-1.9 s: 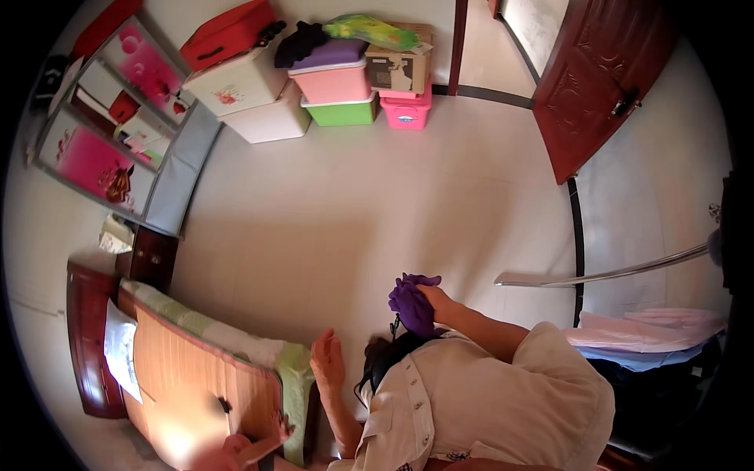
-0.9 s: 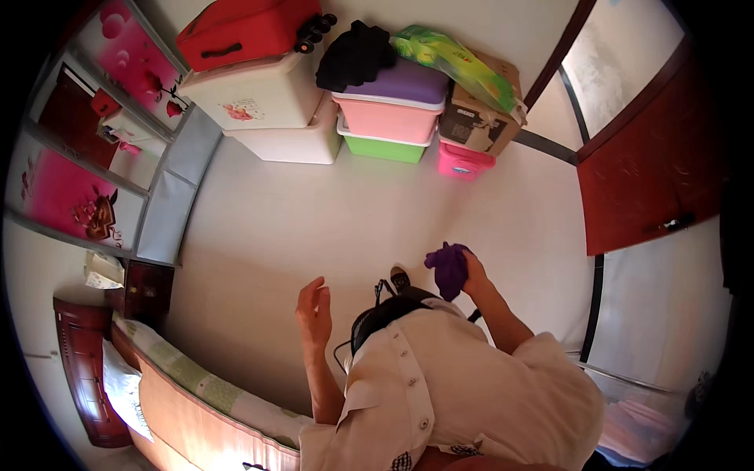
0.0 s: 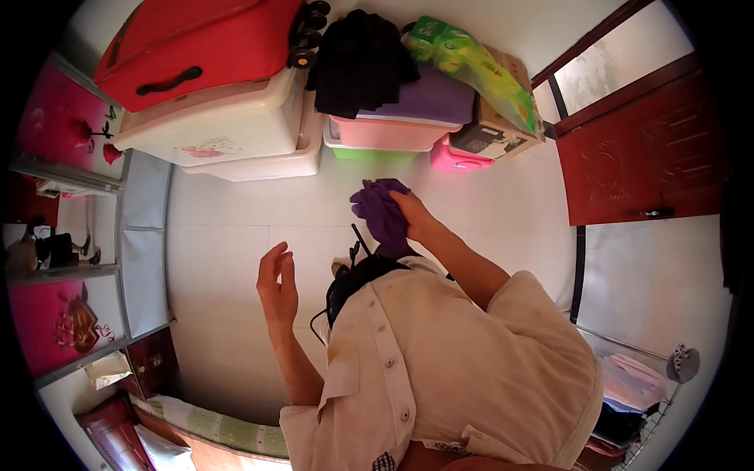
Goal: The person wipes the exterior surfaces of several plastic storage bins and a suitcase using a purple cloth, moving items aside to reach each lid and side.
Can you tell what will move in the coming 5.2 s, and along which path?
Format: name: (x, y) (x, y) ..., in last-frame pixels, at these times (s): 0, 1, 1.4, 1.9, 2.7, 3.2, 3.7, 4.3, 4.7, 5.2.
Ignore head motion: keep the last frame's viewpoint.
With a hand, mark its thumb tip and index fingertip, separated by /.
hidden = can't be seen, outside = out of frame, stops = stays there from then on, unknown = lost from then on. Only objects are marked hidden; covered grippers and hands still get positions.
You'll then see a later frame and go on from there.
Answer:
purple cloth: (381, 212) (203, 132) (139, 146) (131, 137) (240, 116) (401, 198) (400, 254) (405, 247) stops
black garment: (360, 62) (360, 62) (360, 62) (360, 62) (360, 62) (360, 62) (365, 77) (374, 70) (391, 85) (397, 84)
left hand: (284, 260)/(281, 248) (220, 237)/(216, 234) (173, 230)/(170, 225) (153, 227)/(152, 222) (194, 113)/(206, 109) (392, 64)/(365, 42) (368, 69)/(337, 42) (384, 46)/(372, 41) (387, 69)/(362, 59) (404, 62)/(369, 61)
right hand: (385, 190)/(377, 189) (219, 137)/(209, 133) (152, 143)/(137, 141) (139, 148)/(130, 138) (245, 137)/(232, 124) (397, 211)/(405, 193) (409, 265)/(419, 253) (412, 260)/(424, 246) stops

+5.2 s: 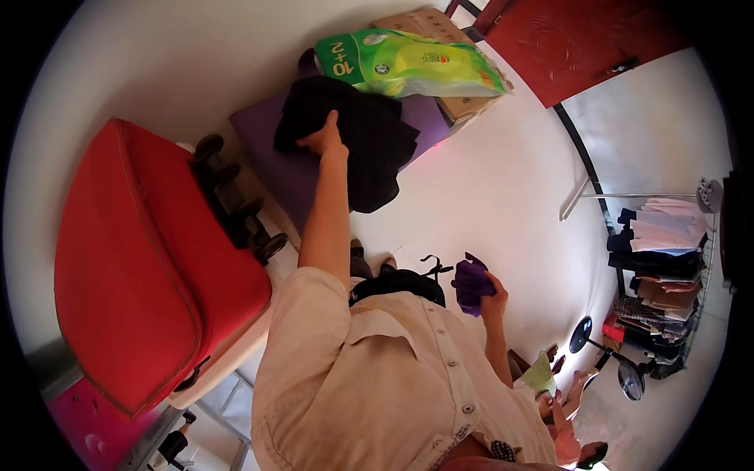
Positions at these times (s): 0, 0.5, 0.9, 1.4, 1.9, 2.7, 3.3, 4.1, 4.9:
purple cloth: (471, 285) (473, 289) (478, 274) (403, 190) (136, 314) (111, 385) (115, 166) (95, 373) (112, 178)
black garment: (350, 139) (345, 124) (336, 134) (342, 233) stops
left hand: (340, 112)/(299, 133) (320, 101)/(312, 103) (333, 136)/(293, 144) (343, 310)/(331, 300) (322, 398)/(312, 395) (252, 410)/(246, 405) (131, 407)/(120, 397) (124, 395)/(110, 382) (119, 401)/(106, 384)
right hand: (485, 290)/(486, 272) (485, 291)/(487, 276) (491, 272)/(491, 256) (420, 184)/(404, 161) (135, 308)/(81, 304) (119, 372)/(110, 375) (110, 166)/(113, 151) (102, 372)/(98, 374) (107, 173)/(112, 160)

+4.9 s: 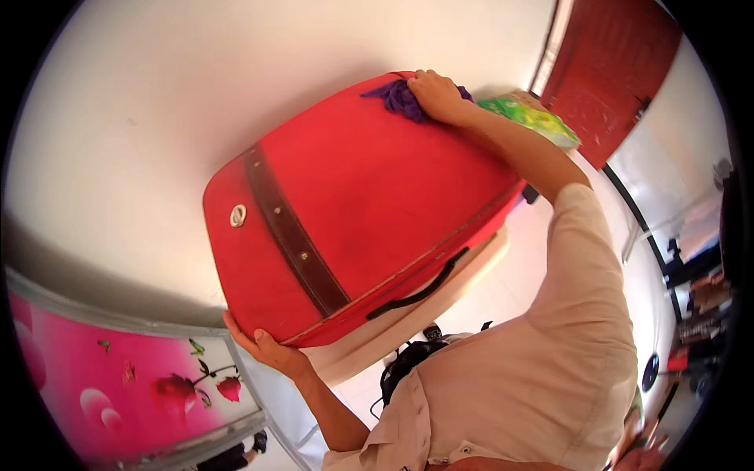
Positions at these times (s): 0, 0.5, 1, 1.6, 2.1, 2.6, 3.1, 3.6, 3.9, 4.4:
purple cloth: (406, 99) (226, 178) (403, 86) (516, 196) (359, 312) (499, 206) (357, 337) (469, 264) (348, 352) (326, 358)
left hand: (252, 331)/(227, 310) (247, 338)/(222, 320) (238, 342)/(216, 319) (244, 319)/(222, 297) (249, 313)/(225, 291) (247, 315)/(223, 293) (238, 318)/(220, 295) (241, 311)/(219, 295) (230, 347)/(223, 318) (250, 386)/(252, 373)
right hand: (415, 91)/(415, 88) (231, 181)/(226, 183) (415, 82)/(404, 81) (515, 199)/(529, 172) (358, 331)/(337, 322) (508, 205)/(515, 199) (369, 338)/(369, 334) (460, 267)/(458, 259) (348, 362)/(338, 352) (324, 357)/(313, 347)

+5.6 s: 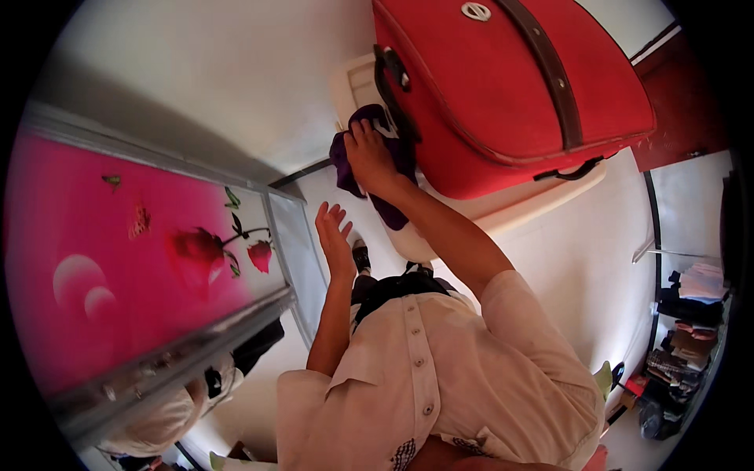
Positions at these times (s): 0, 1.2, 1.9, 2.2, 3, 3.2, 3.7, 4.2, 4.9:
purple cloth: (375, 161) (404, 202) (508, 202) (481, 221) (563, 176) (576, 169) (555, 191) (585, 172) (546, 193)
left hand: (327, 213)/(327, 201) (326, 191)/(343, 187) (342, 180)/(330, 152) (430, 232)/(445, 197) (526, 221)/(537, 200) (524, 220)/(534, 198) (522, 211)/(527, 188) (521, 210)/(527, 190) (514, 200)/(515, 181)
right hand: (355, 150)/(353, 131) (390, 233)/(376, 207) (511, 213)/(537, 192) (454, 228)/(498, 219) (572, 170)/(592, 175) (587, 163)/(599, 162) (533, 190)/(565, 188) (578, 170)/(598, 174) (525, 183)/(548, 188)

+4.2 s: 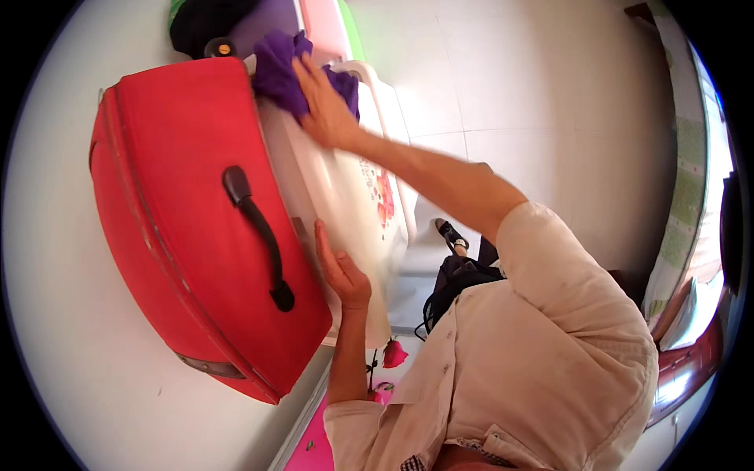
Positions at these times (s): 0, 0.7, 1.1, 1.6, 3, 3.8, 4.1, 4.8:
purple cloth: (297, 77) (345, 136) (391, 156) (381, 185) (373, 172) (400, 286) (380, 205) (369, 192)
left hand: (345, 251)/(325, 226) (333, 260)/(317, 238) (335, 263)/(320, 238) (334, 264)/(322, 242) (336, 252)/(322, 228) (337, 233)/(320, 209) (343, 241)/(325, 218) (335, 240)/(322, 216)
right hand: (297, 90)/(294, 47) (328, 188)/(332, 146) (376, 135)/(376, 138) (355, 215)/(354, 198) (355, 201)/(358, 186) (384, 282)/(388, 286) (360, 238)/(359, 238) (341, 209)/(344, 216)

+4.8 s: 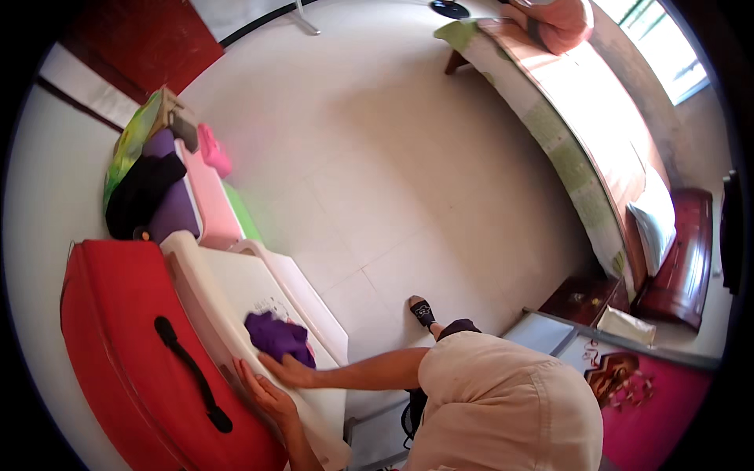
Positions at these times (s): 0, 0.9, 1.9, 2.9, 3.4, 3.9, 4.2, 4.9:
purple cloth: (279, 338) (273, 365) (200, 241) (222, 286) (315, 381) (377, 190) (422, 176) (395, 114)
left hand: (256, 376)/(242, 360) (299, 420)/(271, 406) (339, 424)/(304, 415) (335, 422)/(301, 414) (332, 426)/(301, 418) (289, 311)/(271, 298) (241, 207)/(223, 197) (158, 138)/(136, 139)
right hand: (260, 356)/(269, 365) (278, 391)/(274, 373) (206, 267)/(207, 260) (223, 324)/(223, 308) (331, 368)/(313, 365) (364, 184)/(364, 179) (430, 178)/(439, 172) (398, 116)/(406, 120)

